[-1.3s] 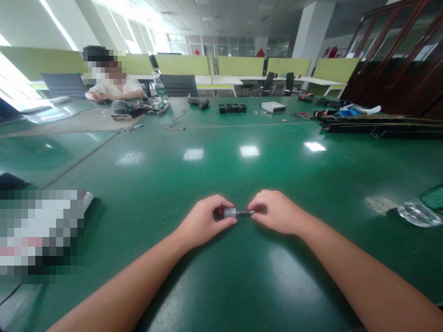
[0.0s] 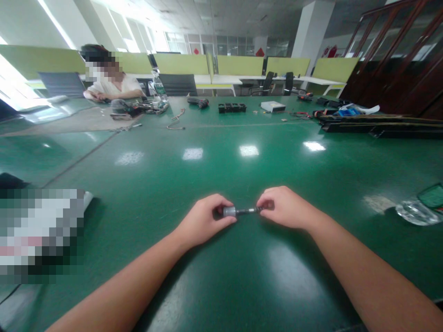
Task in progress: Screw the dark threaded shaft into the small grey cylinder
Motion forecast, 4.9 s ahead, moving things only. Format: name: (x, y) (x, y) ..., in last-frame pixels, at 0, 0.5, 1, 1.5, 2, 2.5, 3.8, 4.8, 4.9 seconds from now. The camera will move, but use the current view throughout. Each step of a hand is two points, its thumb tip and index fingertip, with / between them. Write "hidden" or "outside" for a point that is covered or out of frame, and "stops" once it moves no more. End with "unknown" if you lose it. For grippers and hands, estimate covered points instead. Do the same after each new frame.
right hand: (264, 212)/(259, 212) (251, 218)/(239, 206) (243, 216)/(239, 213) (243, 216)/(239, 213) (245, 216)/(241, 213) (247, 216)/(243, 214) (255, 215)/(251, 214) stops

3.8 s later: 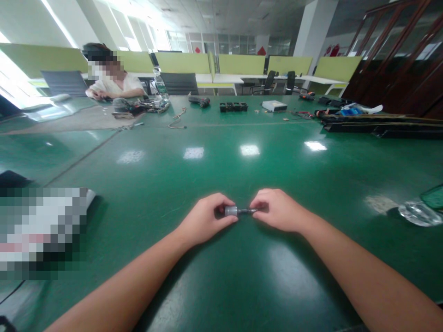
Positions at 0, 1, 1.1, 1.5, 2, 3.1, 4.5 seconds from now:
right hand: (256, 214)/(252, 213) (262, 213)/(258, 213) (258, 213)/(255, 213) (253, 216)/(241, 203) (246, 215)/(242, 212) (249, 215)/(245, 213) (257, 213)/(252, 213)

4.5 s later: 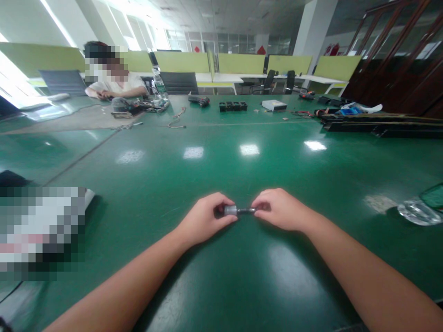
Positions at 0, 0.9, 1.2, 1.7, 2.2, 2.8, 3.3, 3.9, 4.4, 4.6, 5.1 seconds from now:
right hand: (257, 213)/(252, 212) (252, 216)/(239, 202) (248, 215)/(243, 210) (244, 214)/(241, 212) (246, 214)/(242, 213) (248, 214)/(244, 214) (250, 214)/(247, 213) (253, 213)/(250, 213) (256, 214)/(252, 213) (257, 213)/(253, 212) (263, 211)/(260, 212)

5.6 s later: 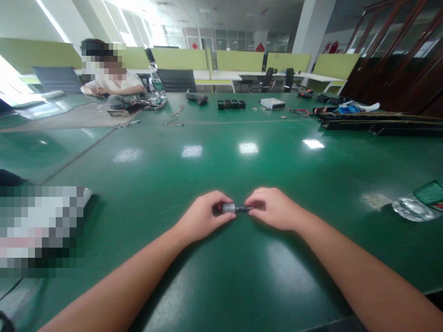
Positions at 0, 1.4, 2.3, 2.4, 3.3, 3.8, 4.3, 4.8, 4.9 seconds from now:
right hand: (252, 212)/(246, 210) (246, 212)/(241, 211) (250, 211)/(245, 210) (250, 212)/(246, 210) (255, 211)/(250, 211) (258, 211)/(252, 210) (262, 208)/(257, 209) (252, 212)/(242, 203) (251, 212)/(239, 207)

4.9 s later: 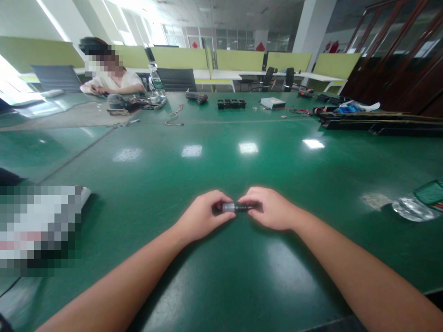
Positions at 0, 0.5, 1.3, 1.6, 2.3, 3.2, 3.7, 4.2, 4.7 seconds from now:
right hand: (251, 212)/(238, 207) (247, 211)/(241, 207) (240, 212)/(237, 209) (242, 212)/(238, 210) (244, 212)/(240, 210) (249, 211)/(245, 210) (250, 211)/(247, 210) (253, 212)/(249, 210) (256, 211)/(252, 210)

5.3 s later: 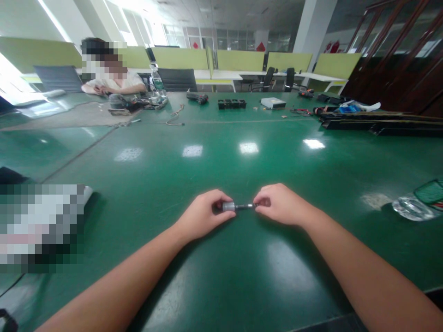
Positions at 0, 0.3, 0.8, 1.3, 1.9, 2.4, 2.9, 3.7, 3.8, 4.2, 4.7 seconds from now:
right hand: (258, 209)/(254, 208) (254, 212)/(243, 209) (249, 211)/(241, 206) (242, 211)/(238, 208) (244, 211)/(241, 209) (247, 210)/(243, 209) (250, 210)/(247, 209) (255, 210)/(250, 209) (255, 209)/(251, 210) (264, 205)/(259, 204) (247, 210)/(238, 201)

